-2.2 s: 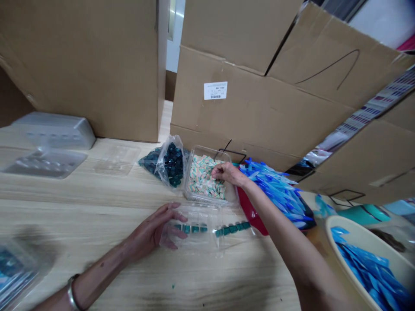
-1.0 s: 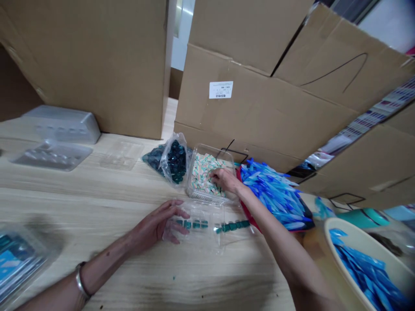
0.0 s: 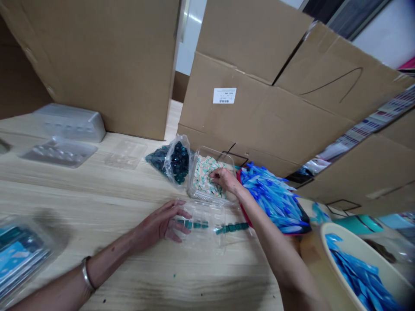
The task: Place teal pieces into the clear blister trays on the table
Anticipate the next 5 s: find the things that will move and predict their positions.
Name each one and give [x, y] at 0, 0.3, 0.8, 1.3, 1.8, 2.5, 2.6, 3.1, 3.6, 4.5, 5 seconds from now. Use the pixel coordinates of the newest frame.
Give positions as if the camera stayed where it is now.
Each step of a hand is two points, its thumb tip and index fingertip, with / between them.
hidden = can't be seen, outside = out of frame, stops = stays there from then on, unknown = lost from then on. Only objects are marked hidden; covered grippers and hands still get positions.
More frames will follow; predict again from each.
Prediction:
right hand: [214, 181]/[213, 182] [213, 178]/[215, 178] [211, 180]/[211, 177] [214, 181]/[211, 178] [213, 177]/[214, 175] [216, 177]/[214, 176] [214, 176]/[213, 175] [211, 178]/[210, 176] [212, 178]/[211, 174] [208, 177]/[208, 174] [197, 187]/[195, 184]

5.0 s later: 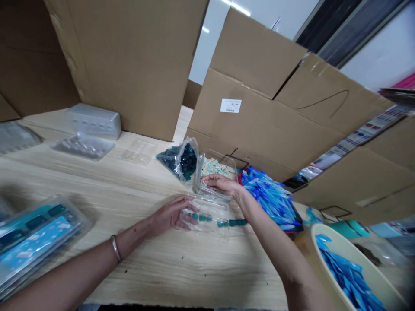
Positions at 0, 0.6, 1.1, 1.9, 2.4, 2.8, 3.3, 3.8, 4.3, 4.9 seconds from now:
clear blister tray: [204, 217] [203, 217] [204, 217] [204, 217] [204, 217] [204, 217] [205, 217] [205, 226] [209, 228] [208, 230]
small white and green sachet: hidden hidden hidden hidden hidden hidden [207, 195] [196, 230] [197, 235] [195, 237]
left hand: [189, 200]/[194, 199] [188, 201]/[195, 198] [188, 201]/[195, 200] [189, 201]/[195, 199] [189, 202]/[195, 199] [189, 202]/[195, 199] [188, 203]/[195, 198] [194, 215]/[198, 208] stops
right hand: [204, 183]/[202, 181] [203, 190]/[201, 187] [203, 182]/[202, 179] [203, 186]/[201, 183] [203, 185]/[201, 181] [203, 185]/[202, 181] [210, 196]/[211, 192] [199, 230]/[200, 230] [201, 233]/[200, 230] [200, 237]/[195, 229]

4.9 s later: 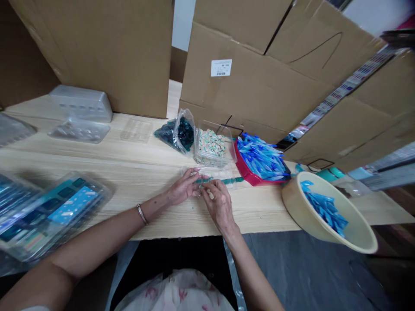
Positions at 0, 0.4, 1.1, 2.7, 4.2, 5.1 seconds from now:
clear blister tray: [211, 183] [211, 183] [203, 185] [215, 186] [216, 187] [220, 185]
right hand: [205, 189]/[201, 184] [207, 190]/[203, 187] [207, 194]/[201, 191] [274, 171]/[269, 171] [309, 200]/[310, 197] [242, 179]/[240, 182]

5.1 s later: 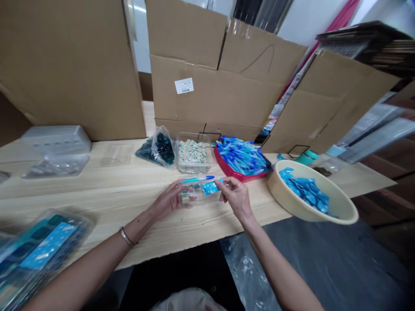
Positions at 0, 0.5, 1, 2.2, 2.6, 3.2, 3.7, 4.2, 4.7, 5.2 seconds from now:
clear blister tray: [200, 191] [194, 188] [144, 214] [164, 233] [94, 251] [131, 242] [128, 249] [132, 241] [129, 244] [128, 245]
row of teal square pieces: hidden hidden [186, 190] [159, 226] [79, 249] [120, 242] [119, 247] [128, 236] [124, 237] [123, 238]
small white and green sachet: [186, 200] [183, 197] [124, 246] [137, 270] outside [87, 309] [93, 309] [101, 293] [96, 301] [95, 301]
blue pen-shaped tube: [198, 180] [195, 176] [142, 194] [161, 215] [83, 229] [122, 226] [118, 234] [121, 229] stops
blue patterned packet: [210, 187] [203, 191] [157, 218] [169, 243] [91, 267] [131, 252] [129, 256] [133, 248] [129, 253] [129, 252]
left hand: [182, 187]/[187, 182] [179, 182]/[183, 179] [117, 224]/[123, 211] [124, 245]/[141, 226] [2, 310]/[7, 271] [80, 291]/[63, 258] [84, 297]/[66, 266] [99, 274]/[79, 254] [67, 275]/[80, 250] [59, 277]/[72, 258]
right hand: [217, 181]/[218, 183] [224, 190]/[217, 185] [197, 199]/[191, 203] [178, 220]/[180, 200] [100, 234]/[107, 210] [137, 224]/[139, 205] [133, 226]/[134, 212] [141, 218]/[141, 204] [140, 217]/[140, 205] [136, 220]/[137, 208]

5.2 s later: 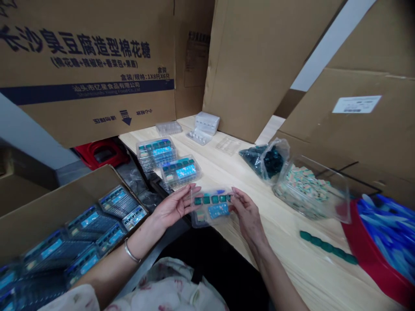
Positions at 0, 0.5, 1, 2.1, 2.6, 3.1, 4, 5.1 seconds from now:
clear blister tray: [211, 206] [211, 206] [211, 207] [183, 168] stops
clear blister tray: [229, 145] [229, 145] [229, 145] [229, 145] [229, 145] [229, 145] [307, 204] [293, 215]
row of teal square pieces: [214, 200] [213, 197] [213, 200] [182, 161] [176, 164] stops
small white and green sachet: [200, 216] [199, 216] [200, 216] [169, 173] [166, 176] [168, 176] hidden hidden
blue pen-shaped tube: [213, 193] [213, 191] [212, 194] [185, 156] [179, 159] stops
blue patterned packet: [219, 211] [218, 210] [219, 210] [189, 168] [185, 169] stops
left hand: [190, 188]/[195, 185] [180, 194]/[184, 189] [184, 205]/[188, 208] [167, 166]/[161, 164] [164, 169]/[156, 163] [223, 204]/[223, 204] [291, 193]/[288, 185] [285, 197]/[289, 198]
right hand: [232, 196]/[233, 188] [230, 194]/[232, 187] [228, 193]/[230, 188] [197, 156]/[197, 156] [196, 157]/[198, 157] [231, 156]/[227, 156] [414, 236]/[397, 227] outside

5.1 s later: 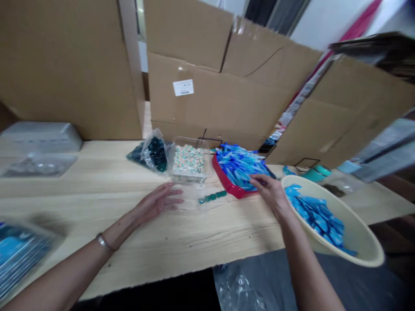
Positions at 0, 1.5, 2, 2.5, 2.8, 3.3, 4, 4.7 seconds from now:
clear blister tray: [184, 198] [184, 202] [184, 201] [182, 200] [183, 199] [179, 209] [176, 202] [177, 201]
blue patterned packet: hidden hidden hidden [337, 219] [220, 200] [183, 216] [180, 205] [180, 205]
left hand: [170, 189]/[176, 185] [171, 190]/[178, 187] [171, 192]/[176, 188] [169, 193]/[175, 189] [167, 190]/[173, 185] [168, 192]/[174, 192] [162, 183]/[169, 184] [164, 182]/[168, 184]
right hand: [248, 179]/[247, 176] [317, 224]/[317, 219] [323, 218]/[322, 218] [337, 210]/[332, 209] [234, 198]/[235, 195] [222, 183]/[219, 183] [190, 159]/[187, 157] [181, 158]/[180, 156]

